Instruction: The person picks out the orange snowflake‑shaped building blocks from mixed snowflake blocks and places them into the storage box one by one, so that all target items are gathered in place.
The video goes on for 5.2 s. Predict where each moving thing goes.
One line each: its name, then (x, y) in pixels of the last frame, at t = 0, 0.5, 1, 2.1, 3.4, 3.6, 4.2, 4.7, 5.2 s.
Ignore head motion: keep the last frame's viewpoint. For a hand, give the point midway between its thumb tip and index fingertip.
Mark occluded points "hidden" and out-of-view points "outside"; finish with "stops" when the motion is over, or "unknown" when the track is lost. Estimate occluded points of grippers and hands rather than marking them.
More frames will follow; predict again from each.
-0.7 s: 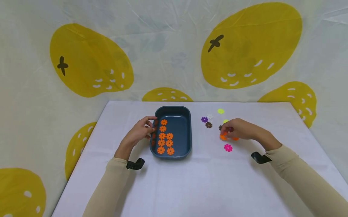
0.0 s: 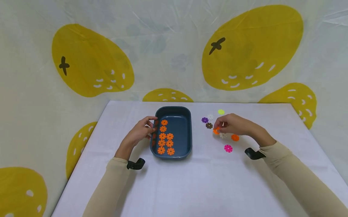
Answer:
orange snowflake block: (216, 131) (209, 127) (203, 125) (192, 125) (181, 126) (179, 126) (175, 125) (172, 125) (171, 126)
right hand: (221, 132) (214, 129) (207, 127) (196, 126) (183, 127) (182, 128) (177, 127) (174, 126) (173, 126)

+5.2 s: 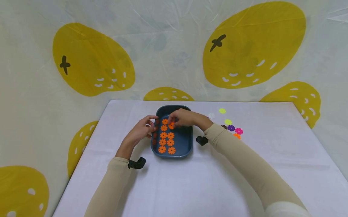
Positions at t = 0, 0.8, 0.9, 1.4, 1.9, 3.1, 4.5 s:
right hand: (174, 126) (175, 128) (175, 128) (176, 127) (180, 125) (206, 127) (237, 136)

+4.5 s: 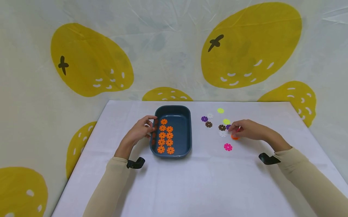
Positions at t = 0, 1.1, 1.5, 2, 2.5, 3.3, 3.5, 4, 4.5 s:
orange snowflake block: (234, 137) (234, 136) (232, 136) (232, 136) (232, 136) (230, 135) (228, 134) (222, 129) (215, 124)
right hand: (235, 135) (239, 136) (237, 136) (238, 136) (239, 137) (235, 135) (234, 134) (228, 130) (220, 126)

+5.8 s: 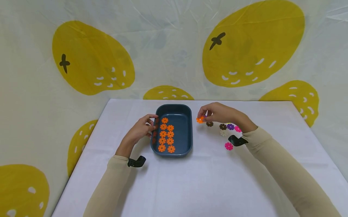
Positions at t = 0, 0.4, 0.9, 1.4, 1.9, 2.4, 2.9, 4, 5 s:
orange snowflake block: (200, 120) (196, 119) (190, 118) (183, 118) (178, 117) (175, 118) (173, 119) (171, 121) (171, 122)
right hand: (205, 120) (201, 119) (194, 118) (187, 117) (182, 117) (179, 117) (177, 118) (176, 120) (182, 118)

